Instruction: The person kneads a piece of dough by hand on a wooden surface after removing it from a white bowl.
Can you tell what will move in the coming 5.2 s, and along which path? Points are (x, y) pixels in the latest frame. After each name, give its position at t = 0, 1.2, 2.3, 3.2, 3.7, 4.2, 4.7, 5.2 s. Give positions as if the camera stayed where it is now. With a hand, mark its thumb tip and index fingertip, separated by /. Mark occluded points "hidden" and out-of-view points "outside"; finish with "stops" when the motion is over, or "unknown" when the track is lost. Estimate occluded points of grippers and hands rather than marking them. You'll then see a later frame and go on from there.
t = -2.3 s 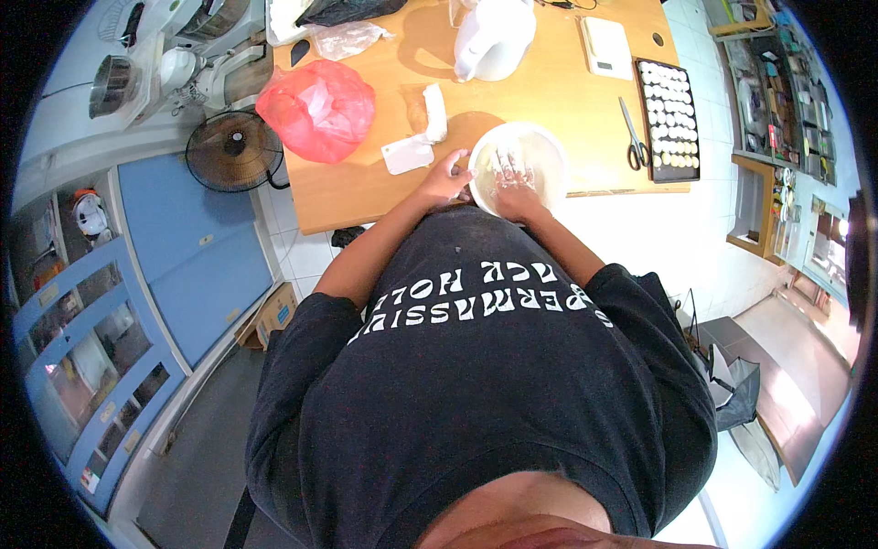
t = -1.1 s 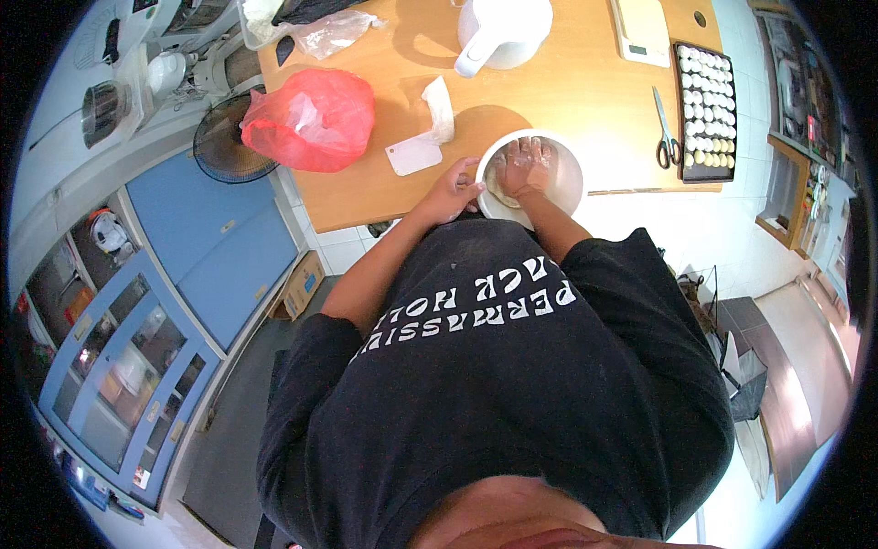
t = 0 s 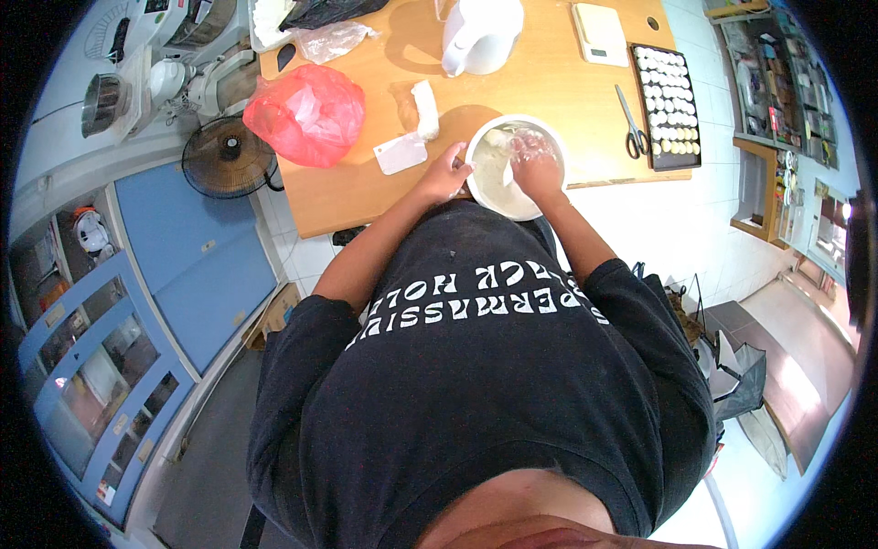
lump of pale kneaded dough: (501, 143) (511, 170) (487, 161) (496, 160) (491, 153) (503, 160) stops
right hand: (514, 156)/(517, 138) (489, 157)/(503, 141) (502, 179)/(491, 153) (507, 154)/(525, 136) (483, 153)/(499, 135) (485, 151)/(495, 141) (487, 148)/(493, 137) (504, 170)/(499, 150)

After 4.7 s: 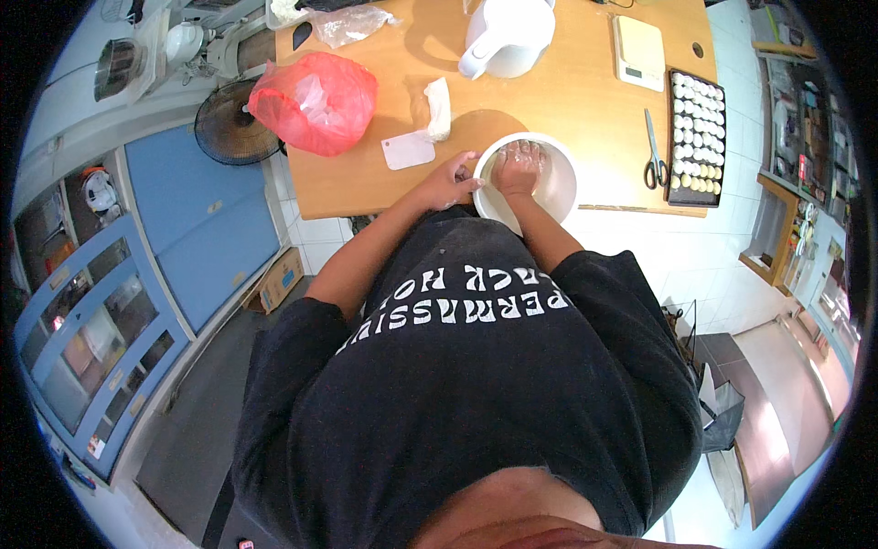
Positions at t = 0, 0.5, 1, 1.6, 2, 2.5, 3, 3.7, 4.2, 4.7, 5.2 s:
lump of pale kneaded dough: (513, 165) (510, 165) (515, 164) (508, 169) (515, 164) (529, 156) (507, 184) (510, 167) (511, 158) (519, 172) (509, 174)
right hand: (502, 152)/(511, 141) (515, 178)/(514, 156) (525, 187)/(527, 170) (511, 152)/(512, 162) (517, 175)/(524, 157) (520, 174)/(535, 146) (510, 199)/(511, 185) (506, 174)/(530, 152) (501, 161)/(515, 143) (507, 162)/(515, 152) (515, 152)/(525, 143)

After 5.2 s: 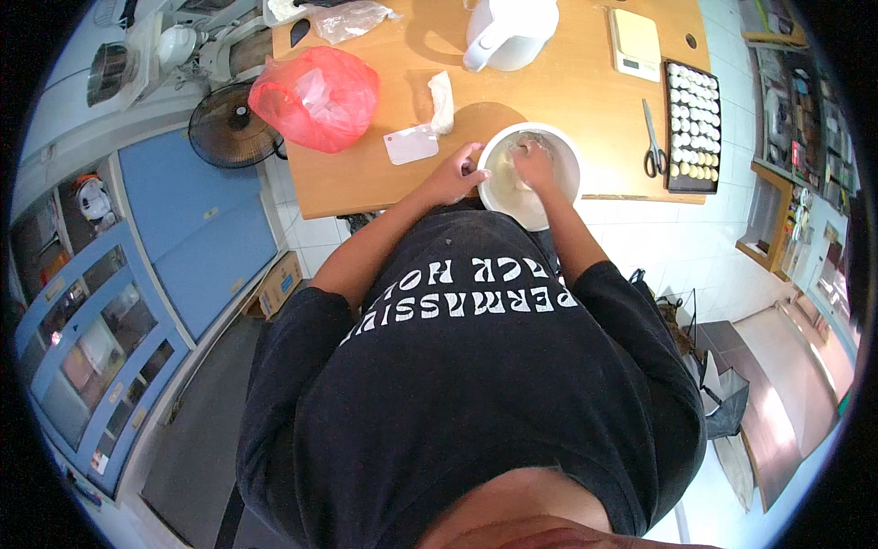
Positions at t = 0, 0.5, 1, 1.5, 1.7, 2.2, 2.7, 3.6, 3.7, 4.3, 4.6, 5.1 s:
white mixing bowl: (530, 176) (529, 170) (525, 168) (530, 167) (531, 167) (528, 168) (527, 170) (520, 176) (521, 176) (526, 169) (539, 158) (539, 158)
lump of pale kneaded dough: (510, 167) (499, 175) (504, 166) (527, 145) (517, 152) (523, 142) (519, 151) (509, 155) (510, 155) (517, 167) (538, 163) (533, 186)
left hand: (487, 176)/(480, 148) (485, 172)/(477, 144) (481, 170)/(472, 143) (487, 168)/(480, 140) (487, 168)/(478, 139) (485, 170)/(476, 142) (483, 171)/(481, 144) (479, 180)/(474, 152) (480, 180)/(474, 152) (482, 177)/(475, 148) (500, 163)/(492, 117) (528, 169)/(536, 159)
right hand: (515, 144)/(524, 136) (510, 182)/(504, 166) (508, 176)/(519, 149) (532, 171)/(527, 151) (524, 174)/(527, 158) (503, 148)/(518, 129) (497, 153)/(519, 133) (491, 153)/(513, 138) (491, 153)/(513, 138) (511, 142)/(506, 141) (568, 143)/(552, 134) (592, 160)/(591, 137)

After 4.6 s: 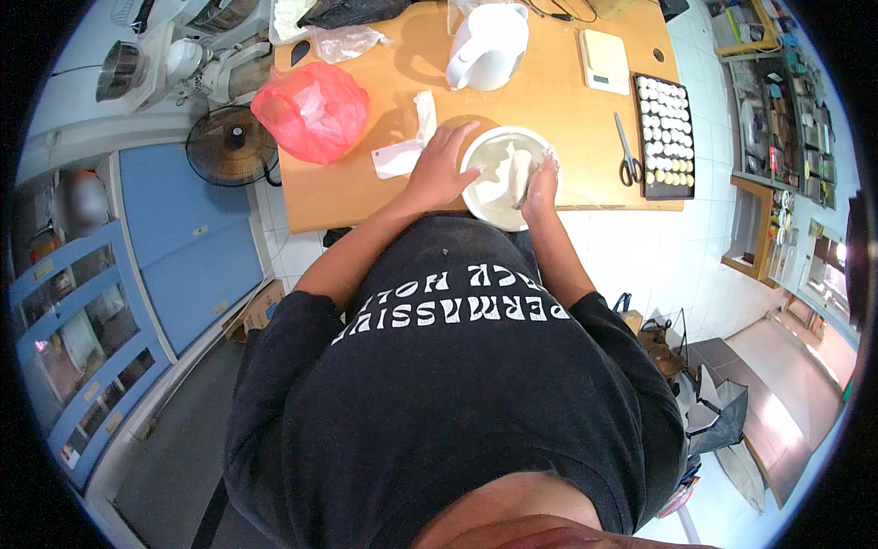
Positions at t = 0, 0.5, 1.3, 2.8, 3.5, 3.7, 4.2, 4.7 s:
lump of pale kneaded dough: (516, 176) (509, 184) (537, 180) (556, 142) (579, 133) (613, 135) (611, 130) (574, 125)
left hand: (479, 170)/(470, 128) (504, 168)/(512, 163) (538, 188)/(537, 146) (542, 127)/(536, 94) (573, 126)/(550, 74) (621, 152)/(593, 87) (591, 135)/(551, 85) (543, 114)/(545, 102)
right hand: (543, 154)/(528, 148) (562, 153)/(560, 133) (620, 143)/(563, 105) (730, 102)/(678, 39) (670, 133)/(664, 76) (625, 134)/(597, 113) (612, 122)/(597, 109) (588, 129)/(580, 107)

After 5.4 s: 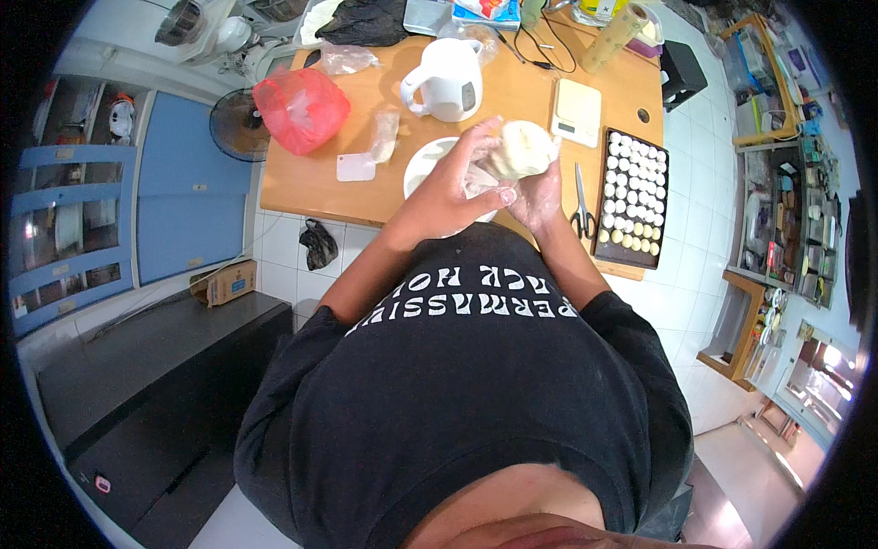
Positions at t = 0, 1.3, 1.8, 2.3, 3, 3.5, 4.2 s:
lump of pale kneaded dough: (521, 150) (510, 160) (471, 151) (487, 131) (478, 124) (465, 131) (465, 168)
left hand: (504, 189)/(495, 134) (504, 194)/(497, 131) (436, 131)/(463, 123) (479, 181)/(471, 106) (415, 120)/(454, 111) (470, 155)/(453, 115) (444, 137)/(471, 143)
right hand: (557, 139)/(508, 128) (540, 138)/(501, 130) (565, 148)/(552, 115) (554, 132)/(509, 127) (571, 144)/(557, 114) (535, 131)/(504, 130) (507, 173)/(509, 135)

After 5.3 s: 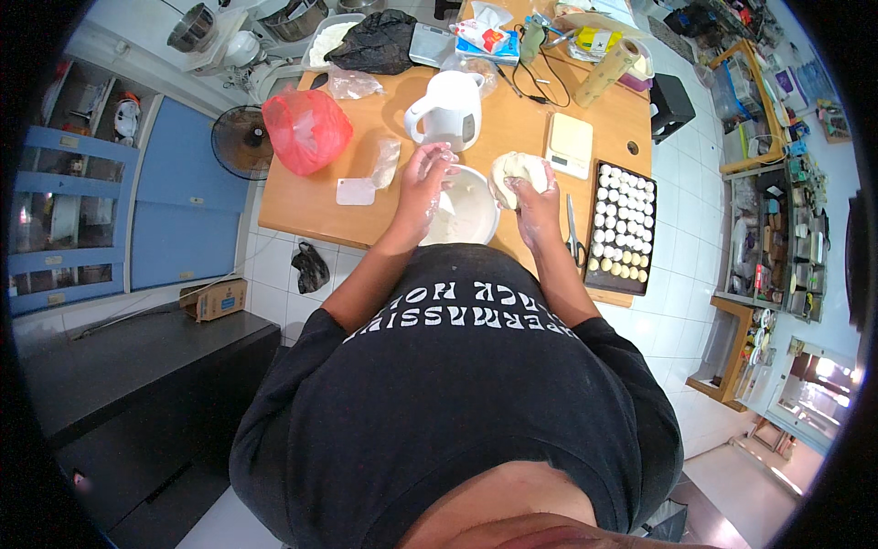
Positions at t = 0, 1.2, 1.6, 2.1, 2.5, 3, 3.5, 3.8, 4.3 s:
white mixing bowl: (457, 209) (457, 209) (457, 209) (458, 214) (423, 202) (418, 205) (424, 200) stops
lump of pale kneaded dough: (519, 178) (511, 191) (508, 184) (532, 196) (528, 199) (519, 210) (511, 221) (526, 215) (552, 206)
left hand: (450, 158)/(450, 146) (482, 185)/(479, 158) (464, 180)/(457, 158) (416, 208)/(412, 188) (382, 198)/(377, 184) (379, 202)/(368, 188) (408, 181)/(399, 157) (416, 186)/(408, 163) (405, 205)/(396, 184)
right hand: (507, 180)/(525, 157) (512, 182)/(507, 169) (513, 176)/(511, 166) (541, 186)/(536, 179) (521, 204)/(534, 190) (492, 196)/(508, 174) (498, 228)/(501, 204) (491, 209)/(501, 183) (569, 197)/(552, 191)

